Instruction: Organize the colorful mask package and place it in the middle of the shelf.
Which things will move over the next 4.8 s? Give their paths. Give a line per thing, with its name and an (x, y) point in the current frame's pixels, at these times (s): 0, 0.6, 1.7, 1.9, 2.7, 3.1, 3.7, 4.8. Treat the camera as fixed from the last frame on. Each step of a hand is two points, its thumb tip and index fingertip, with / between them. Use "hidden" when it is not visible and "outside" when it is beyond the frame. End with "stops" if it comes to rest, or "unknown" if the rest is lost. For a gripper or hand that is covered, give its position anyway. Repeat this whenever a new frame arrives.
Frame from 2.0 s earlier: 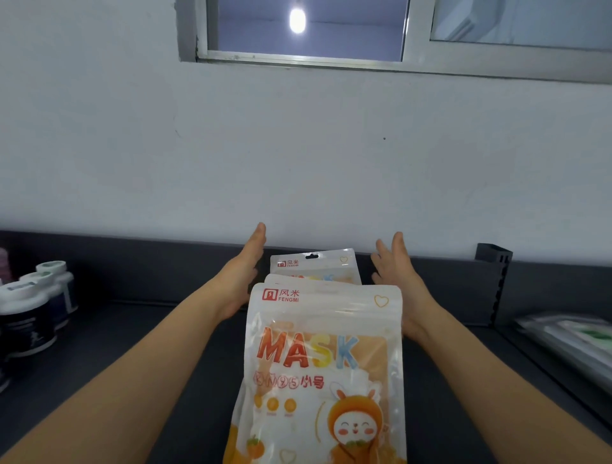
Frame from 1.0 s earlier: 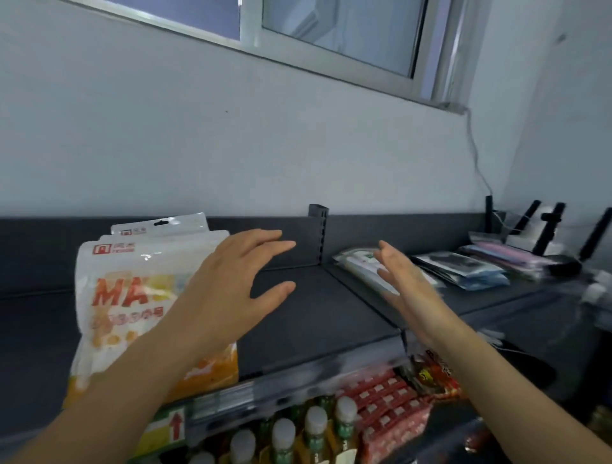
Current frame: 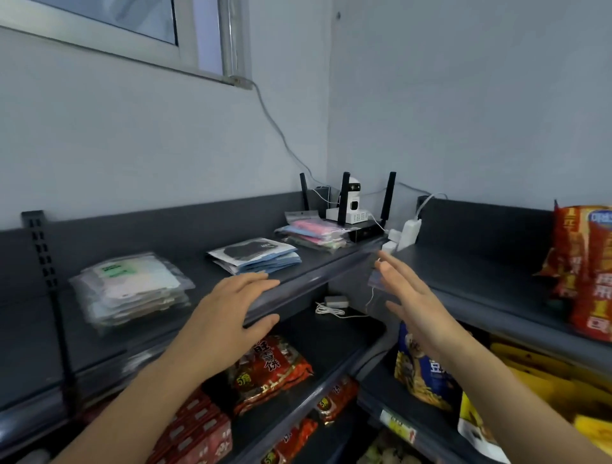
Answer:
pink, purple and blue mask packs: (314, 227) (314, 227) (308, 226) (308, 224) (310, 223) (310, 224) (317, 216) (323, 209)
pink, purple and green mask packs: (314, 241) (314, 241) (314, 241) (314, 241) (314, 241) (314, 241) (325, 235) (314, 235)
black mask packs with blue edges: (251, 252) (251, 252) (245, 254) (251, 253) (240, 261) stops
left hand: (283, 312)/(283, 272) (292, 223)/(293, 199) (289, 250)/(282, 242) (298, 243)/(282, 243) (323, 236)/(314, 222) (319, 239)/(314, 229) (344, 242)/(328, 230) (310, 243)/(319, 230)
right hand: (381, 264)/(372, 244) (338, 225)/(343, 213) (317, 239)/(314, 221) (321, 231)/(315, 220) (324, 233)/(320, 220) (326, 231)/(320, 220) (337, 219)/(334, 211) (340, 212)/(340, 207)

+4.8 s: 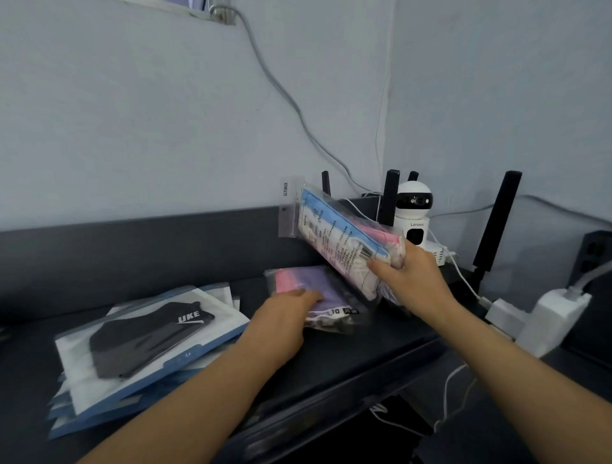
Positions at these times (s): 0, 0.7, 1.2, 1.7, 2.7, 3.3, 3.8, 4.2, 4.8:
pink, purple and blue mask packs: (342, 241) (351, 238) (368, 213) (340, 175) hidden hidden hidden hidden hidden
pink, purple and green mask packs: (314, 295) (317, 286) (303, 239) (218, 212) hidden hidden hidden hidden hidden
left hand: (296, 314)/(325, 286) (304, 301)/(336, 273) (281, 263)/(298, 221) (179, 223)/(187, 161) unknown
right hand: (369, 258)/(371, 245) (369, 255)/(378, 212) (386, 236)/(388, 198) (366, 226)/(367, 188) unknown

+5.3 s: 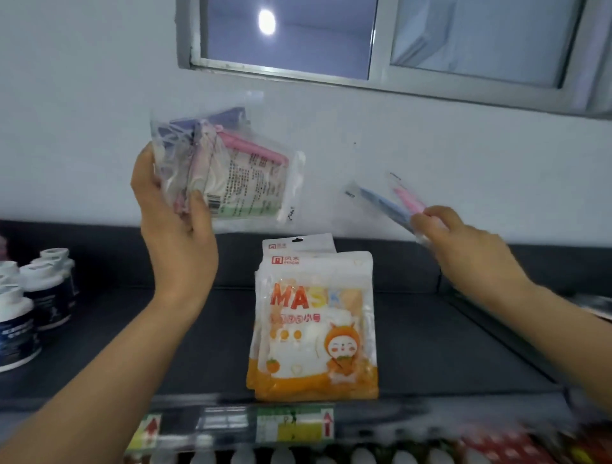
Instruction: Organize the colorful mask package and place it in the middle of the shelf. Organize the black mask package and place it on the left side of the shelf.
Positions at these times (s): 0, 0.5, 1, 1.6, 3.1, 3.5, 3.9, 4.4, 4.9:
pink, purple and blue mask packs: (399, 207) (406, 302) (410, 314) (401, 295) hidden hidden hidden hidden hidden
pink, purple and green mask packs: (228, 170) (306, 147) (471, 161) (501, 315) (474, 312) (515, 316) (540, 321) (540, 321) hidden
left hand: (194, 191)/(154, 143) (266, 170)/(229, 116) (413, 180)/(423, 129) (408, 332)/(447, 302) (448, 355)/(414, 301) (483, 347)/(437, 303) (585, 368)/(542, 319) outside outside
right hand: (448, 252)/(415, 223) (417, 335)/(382, 318) (429, 330)/(410, 294) (470, 293)/(454, 297) (434, 286)/(416, 297) (499, 294)/(490, 284) outside outside outside

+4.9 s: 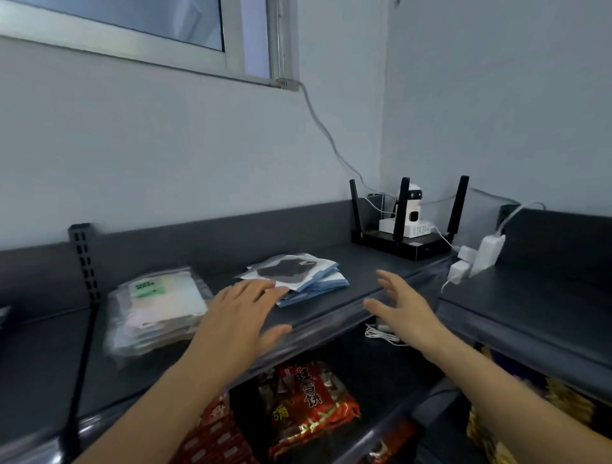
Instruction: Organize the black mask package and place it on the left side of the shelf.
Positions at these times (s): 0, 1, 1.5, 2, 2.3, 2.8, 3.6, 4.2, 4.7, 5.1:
black mask packs with blue edges: (289, 269) (297, 258) (300, 250) (276, 228) (275, 224) (268, 220) (253, 216) (261, 232) (272, 211) (270, 214)
black mask packs with blue edges: (311, 288) (311, 288) (311, 288) (296, 282) (292, 278) (292, 267) (296, 244) (298, 220) (283, 215) (286, 219)
left hand: (294, 330)/(286, 292) (314, 276)/(295, 260) (294, 260)/(289, 255) (259, 241)/(259, 226) (252, 246)/(276, 207) (248, 243)/(259, 202) (240, 233)/(221, 194) (252, 230)/(230, 199) (272, 246)/(269, 202) (266, 249)/(269, 202)
right hand: (364, 299)/(375, 267) (340, 270)/(344, 248) (323, 294)/(330, 252) (321, 295)/(306, 264) (310, 284)/(294, 262) (307, 281)/(289, 261) (344, 262)/(296, 219) (314, 230)/(306, 190) (285, 244)/(286, 209) (292, 245)/(293, 209)

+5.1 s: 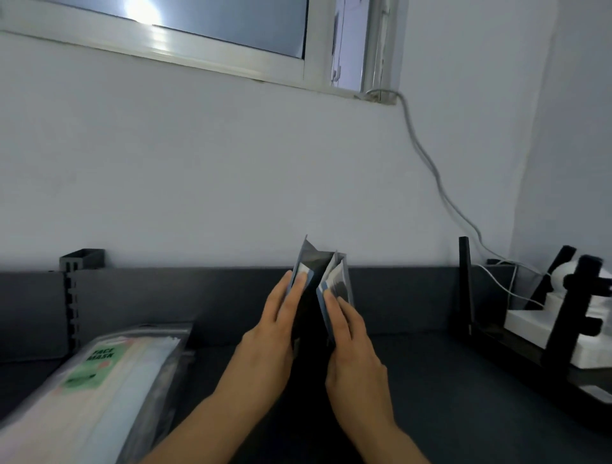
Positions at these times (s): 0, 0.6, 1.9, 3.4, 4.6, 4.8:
black mask packs with blue edges: (308, 282) (308, 210) hidden hidden hidden hidden
black mask packs with blue edges: (337, 292) (351, 224) hidden hidden hidden hidden
left hand: (289, 340)/(302, 267) (227, 294)/(299, 192) unknown
right hand: (334, 345)/(337, 291) (347, 298)/(368, 213) unknown

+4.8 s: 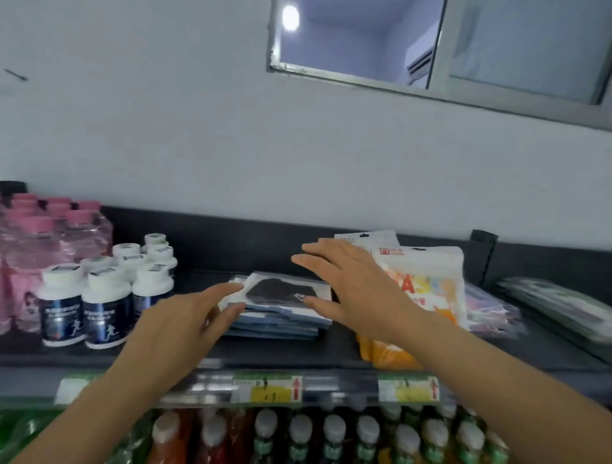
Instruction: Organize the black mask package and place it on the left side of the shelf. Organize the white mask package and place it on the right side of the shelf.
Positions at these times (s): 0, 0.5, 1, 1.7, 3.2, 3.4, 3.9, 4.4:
white mask packs with green labels: (562, 304) (562, 304) (562, 304) (562, 304) (568, 273) (562, 276) (586, 270) (610, 318)
white mask packs with green labels: hidden hidden (607, 332) (607, 332) outside (610, 321) (607, 312) (592, 317)
left hand: (245, 304)/(243, 283) (425, 320)/(402, 291) outside outside outside/(606, 291) outside/(596, 308) outside/(601, 298) outside/(584, 313)
right hand: (305, 295)/(295, 254) outside/(600, 300) outside outside outside outside outside outside

